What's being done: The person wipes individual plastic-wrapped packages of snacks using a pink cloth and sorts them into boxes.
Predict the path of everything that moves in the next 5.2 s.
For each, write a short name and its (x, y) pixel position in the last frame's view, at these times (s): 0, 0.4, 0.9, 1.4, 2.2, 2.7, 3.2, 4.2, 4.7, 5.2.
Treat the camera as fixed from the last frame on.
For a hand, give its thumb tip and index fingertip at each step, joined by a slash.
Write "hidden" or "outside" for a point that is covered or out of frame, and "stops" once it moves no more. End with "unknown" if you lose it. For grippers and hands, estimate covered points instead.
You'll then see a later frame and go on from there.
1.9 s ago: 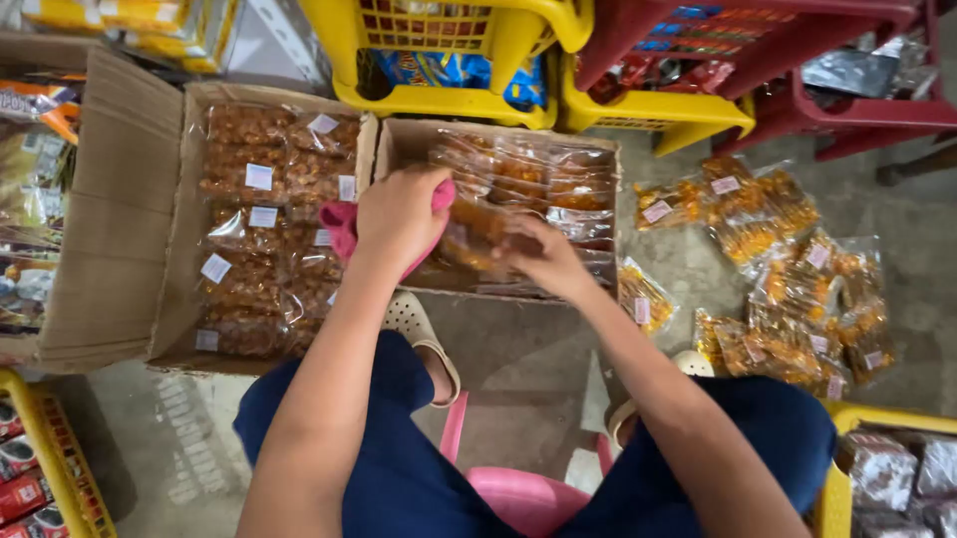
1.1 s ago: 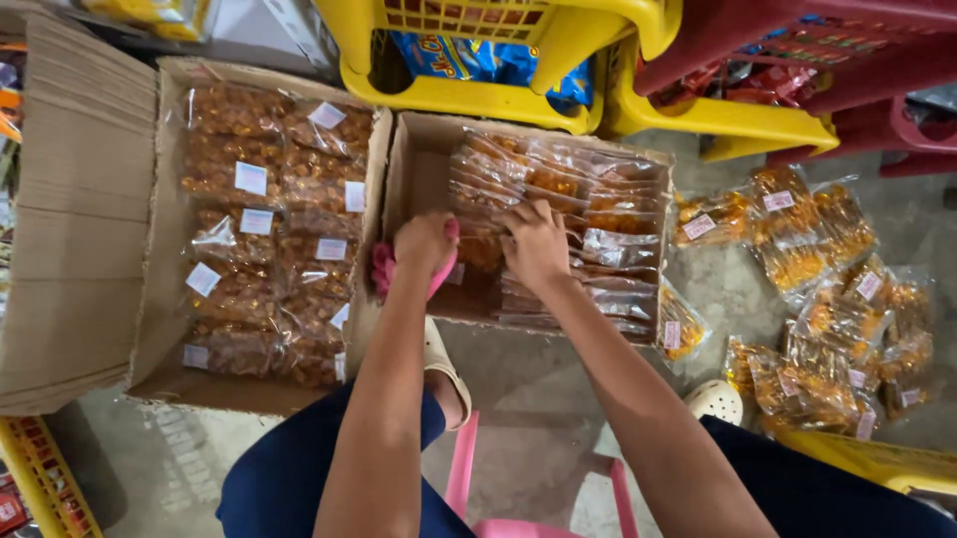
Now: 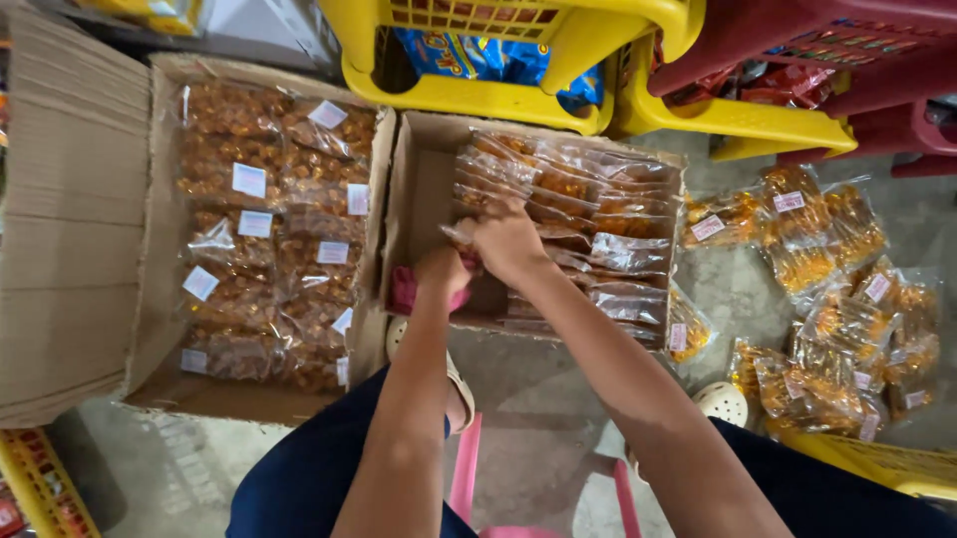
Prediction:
pink cloth: (411, 288) (426, 297) (452, 303) (442, 287) (408, 289) (737, 306) outside outside outside (935, 359)
clear packet of orange snacks: (470, 247) (462, 240) (469, 242) (473, 233) (488, 270) stops
labelled clear packet of orange snack sticks: (686, 329) (686, 329) (686, 329) (686, 329) (680, 333) (826, 345) outside (913, 427) (896, 364) (844, 415)
left hand: (465, 272)/(454, 264) (458, 254)/(445, 249) (488, 277)/(457, 262) (469, 263)/(441, 244) (446, 285)/(406, 259) (803, 289)/(797, 228) outside outside outside outside
right hand: (472, 234)/(470, 232) (479, 249)/(474, 208) (518, 235)/(552, 175) (673, 342)/(691, 351) (660, 351)/(682, 333) (847, 366)/(828, 318) outside outside/(920, 395) outside/(917, 399) outside

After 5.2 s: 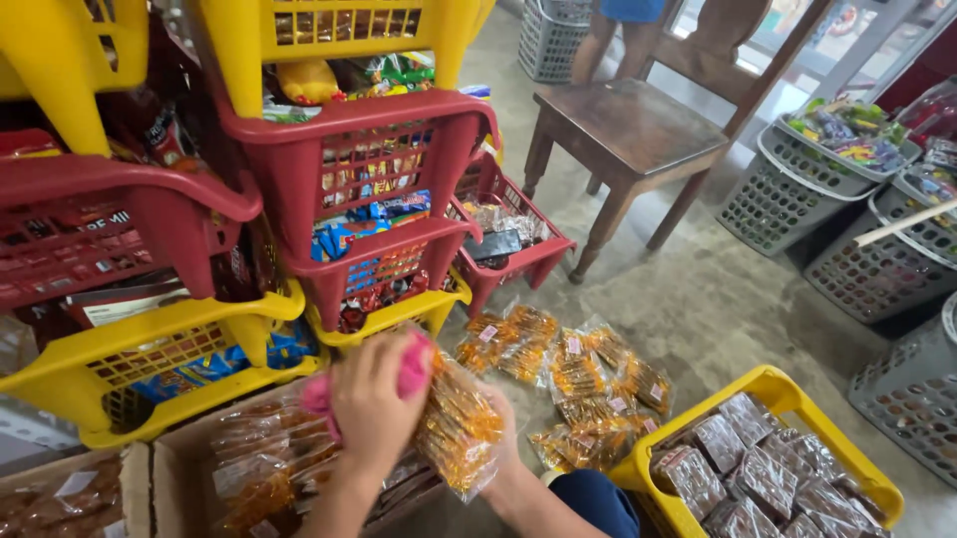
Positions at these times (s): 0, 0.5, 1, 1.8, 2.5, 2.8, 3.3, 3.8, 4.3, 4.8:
pink cloth: (374, 381) (416, 406) (446, 448) (369, 396) (363, 390) (368, 395) (447, 447) (461, 466) (358, 391) (393, 411)
labelled clear packet of orange snack sticks: (456, 423) (434, 397) (443, 393) (432, 390) (416, 351) (427, 354) (427, 367) (438, 393) (440, 434) (450, 434)
left hand: (424, 356)/(411, 336) (496, 408)/(479, 368) (517, 460)/(519, 423) (402, 368)/(388, 354) (388, 350)/(373, 334) (389, 351)/(380, 344) (482, 414)/(466, 380) (526, 470)/(516, 441) (421, 358)/(401, 361) (453, 405)/(447, 385)
right hand: (549, 379)/(523, 371) (558, 400)/(530, 390) (552, 360)/(514, 342) (559, 391)/(542, 368) unknown

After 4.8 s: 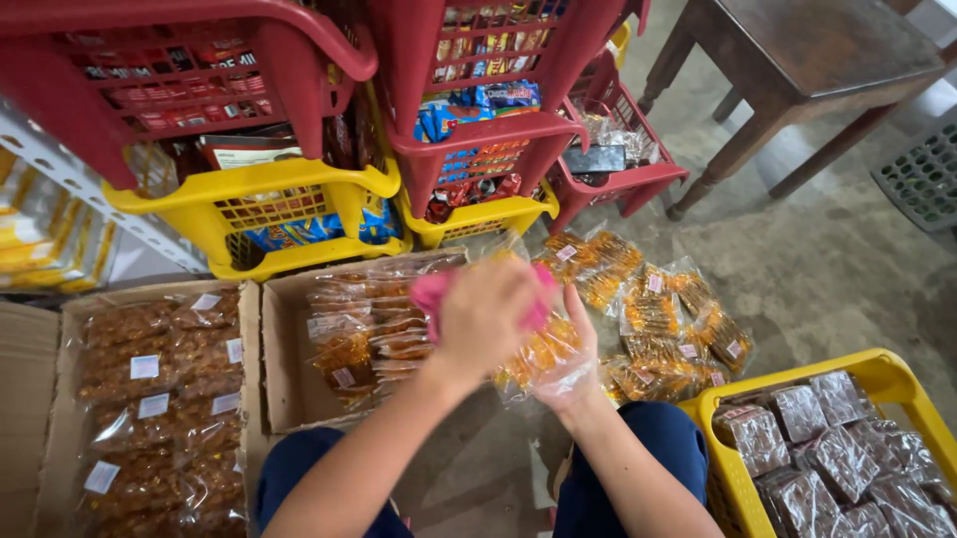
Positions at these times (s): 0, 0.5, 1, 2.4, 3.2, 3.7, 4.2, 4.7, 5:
pink cloth: (478, 296) (519, 359) (437, 267) (516, 355) (457, 289) (501, 352) (482, 332) (448, 300) (484, 335)
labelled clear packet of orange snack sticks: (526, 332) (508, 293) (518, 321) (508, 303) (508, 355) (510, 309) (534, 328) (529, 342) (529, 325)
left hand: (538, 304)/(536, 282) (582, 371)/(572, 352) (493, 244)/(475, 245) (577, 371)/(573, 349) (517, 277)/(501, 273) (565, 356)/(564, 344) (552, 341)/(542, 326) (504, 293)/(504, 279) (538, 335)/(539, 325)
right hand: (577, 284)/(536, 300) (560, 316)/(541, 295) (581, 281)/(514, 277) (578, 288)/(532, 300) (552, 304)/(497, 310) (582, 299)/(536, 311) (587, 286)/(522, 292) (586, 294)/(518, 296) (594, 299)/(543, 303)

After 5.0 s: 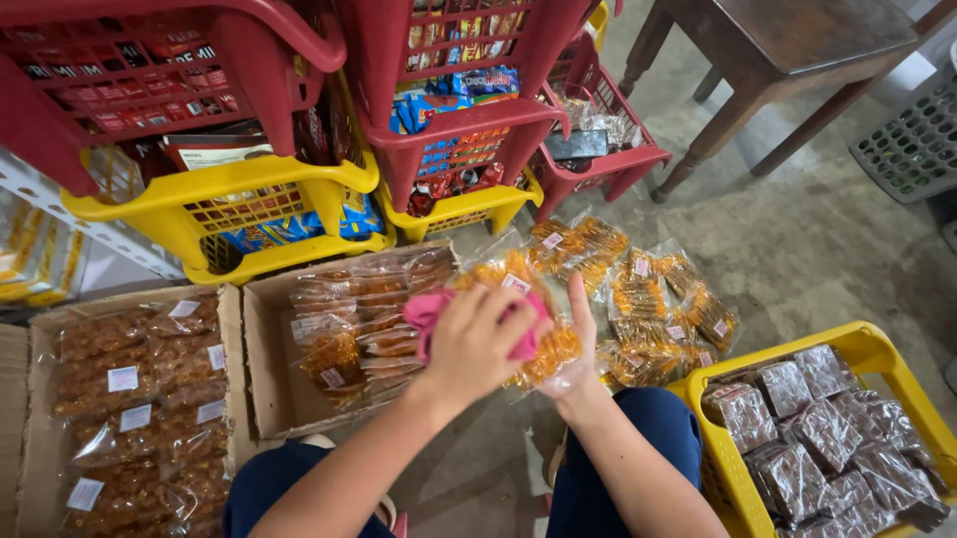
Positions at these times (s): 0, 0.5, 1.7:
pink cloth: (476, 321) (409, 281) (271, 399)
labelled clear packet of orange snack sticks: (520, 311) (511, 327) (360, 368)
left hand: (529, 320)/(530, 310) (474, 262)/(479, 242) (335, 371)/(334, 355)
right hand: (584, 282)/(533, 288) (563, 269)/(494, 275) (342, 363)/(342, 377)

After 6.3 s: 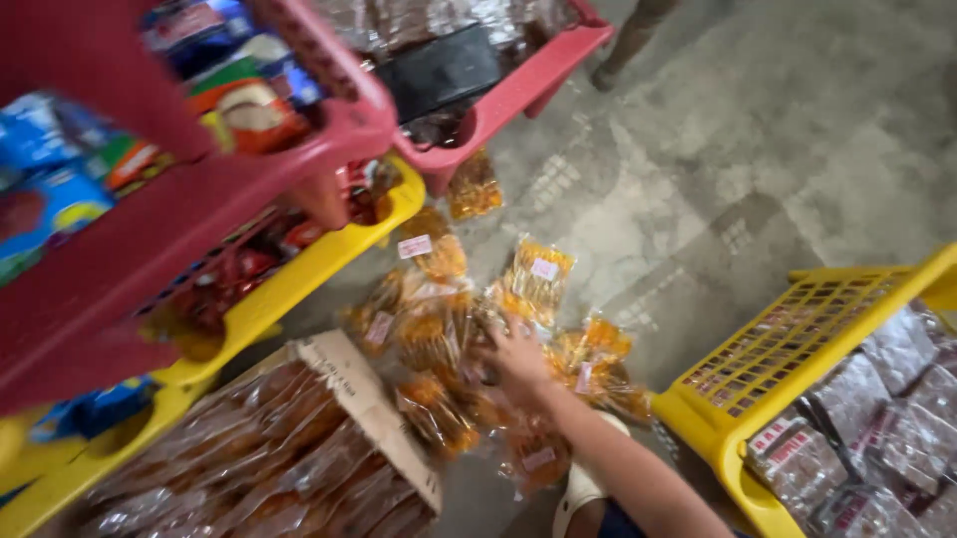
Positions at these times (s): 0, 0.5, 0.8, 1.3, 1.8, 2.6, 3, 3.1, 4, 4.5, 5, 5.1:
labelled clear packet of orange snack sticks: (474, 184) (475, 196) (509, 301) (414, 379) outside outside outside outside outside outside outside outside
labelled clear packet of orange snack sticks: (428, 248) (428, 248) (411, 317) hidden hidden hidden hidden hidden hidden hidden hidden hidden
labelled clear packet of orange snack sticks: (534, 281) (534, 281) (557, 346) (531, 452) hidden hidden hidden hidden hidden hidden hidden hidden
right hand: (491, 372)/(489, 345) (434, 265)/(450, 224) (462, 360)/(485, 316) (442, 411)/(447, 366) outside outside outside outside outside outside outside outside

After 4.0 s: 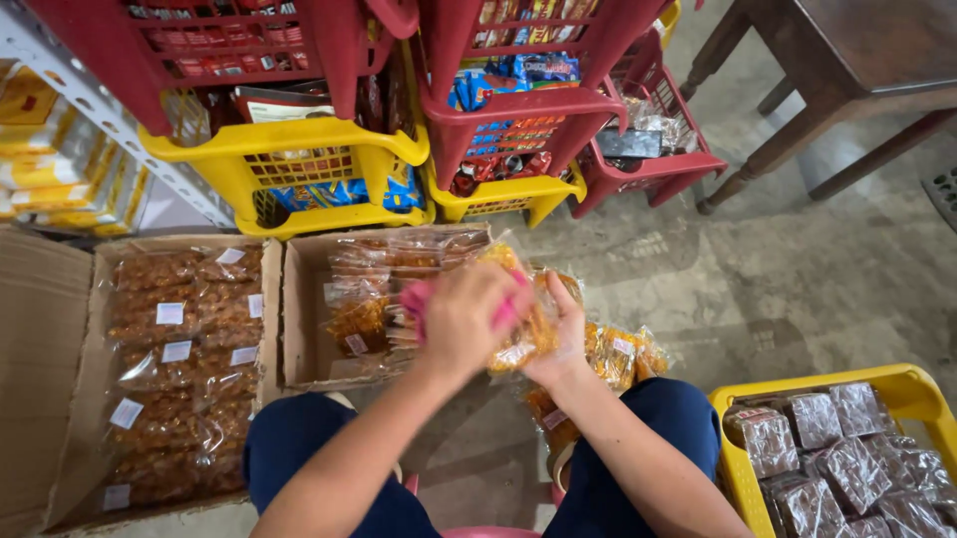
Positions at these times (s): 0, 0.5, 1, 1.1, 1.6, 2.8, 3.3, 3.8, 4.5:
pink cloth: (461, 303) (444, 289) (480, 318) (445, 281) (500, 350) (396, 289) (498, 354) (456, 309) (447, 288)
labelled clear packet of orange snack sticks: (516, 306) (536, 284) (485, 293) (502, 337) (529, 283) (478, 277) (505, 298) (538, 317) (526, 319)
left hand: (526, 296)/(514, 288) (511, 282)/(502, 276) (539, 325)/(539, 309) (507, 273)/(505, 264) (568, 358)/(555, 350) (452, 258)/(444, 242) (573, 361)/(575, 351) (518, 286)/(514, 277) (500, 269)/(494, 256)
right hand: (550, 273)/(508, 275) (608, 249)/(538, 240) (551, 271)/(503, 285) (556, 277)/(500, 284) (609, 258)/(527, 253) (555, 270)/(537, 278) (543, 269)/(498, 268) (572, 265)/(522, 245) (570, 268)/(516, 256)

